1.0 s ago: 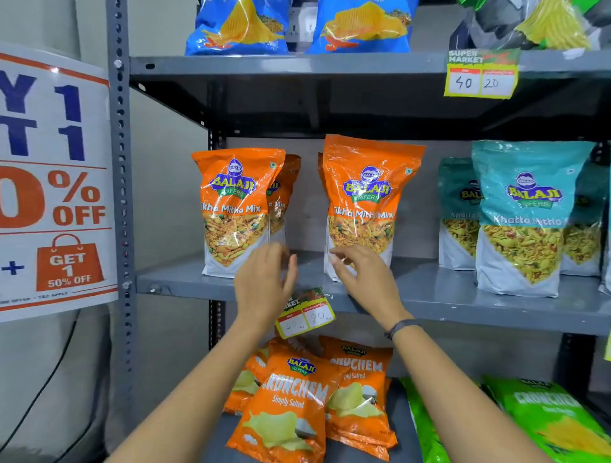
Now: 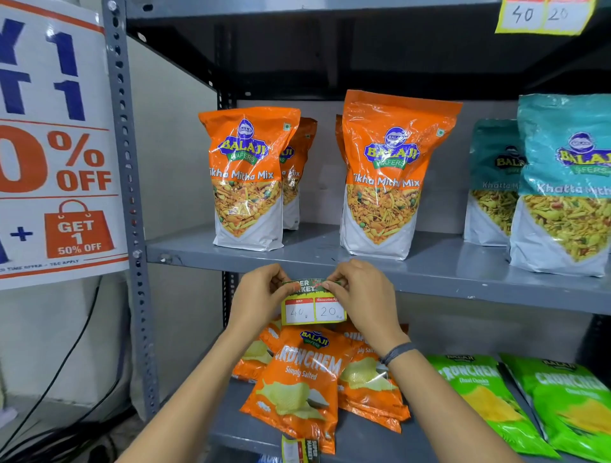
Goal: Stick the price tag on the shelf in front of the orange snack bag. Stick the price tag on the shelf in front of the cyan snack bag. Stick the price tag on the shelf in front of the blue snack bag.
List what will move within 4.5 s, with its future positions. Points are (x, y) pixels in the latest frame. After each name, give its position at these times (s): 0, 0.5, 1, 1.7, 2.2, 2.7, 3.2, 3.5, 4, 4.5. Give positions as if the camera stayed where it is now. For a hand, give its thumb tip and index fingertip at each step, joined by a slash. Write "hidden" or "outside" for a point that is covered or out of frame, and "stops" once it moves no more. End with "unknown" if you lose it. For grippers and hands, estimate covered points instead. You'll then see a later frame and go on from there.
yellow-bordered price tag: (313, 303) (314, 287) (328, 287) (314, 289) (304, 291) stops
left hand: (298, 284)/(290, 289) (303, 266)/(291, 272) (319, 268)/(303, 254) outside outside outside outside outside outside outside
right hand: (321, 278)/(330, 281) (327, 268)/(339, 274) (364, 265)/(371, 264) outside outside outside outside outside outside outside

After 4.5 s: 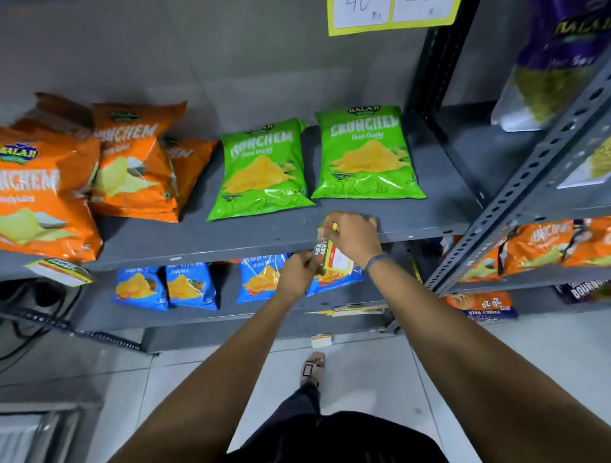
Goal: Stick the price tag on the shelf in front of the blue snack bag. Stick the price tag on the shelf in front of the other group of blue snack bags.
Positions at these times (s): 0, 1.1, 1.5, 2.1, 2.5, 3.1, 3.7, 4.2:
yellow-bordered price tag: (59, 272) (59, 272) (59, 272) (59, 272) (71, 276) (85, 290) (85, 283) (73, 278)
left hand: (317, 257)/(321, 271) (294, 253)/(292, 258) (323, 240)/(299, 244) (173, 260)/(161, 273) (55, 256)/(45, 250) (57, 267)/(63, 267) (53, 275)/(49, 283) (66, 267)/(18, 283)
right hand: (321, 227)/(325, 225) (337, 243)/(350, 244) (337, 242)/(350, 243) (236, 265)/(242, 269) (83, 291)/(100, 287) (91, 279)/(98, 287) (100, 273)/(99, 279) (84, 265)/(93, 269)

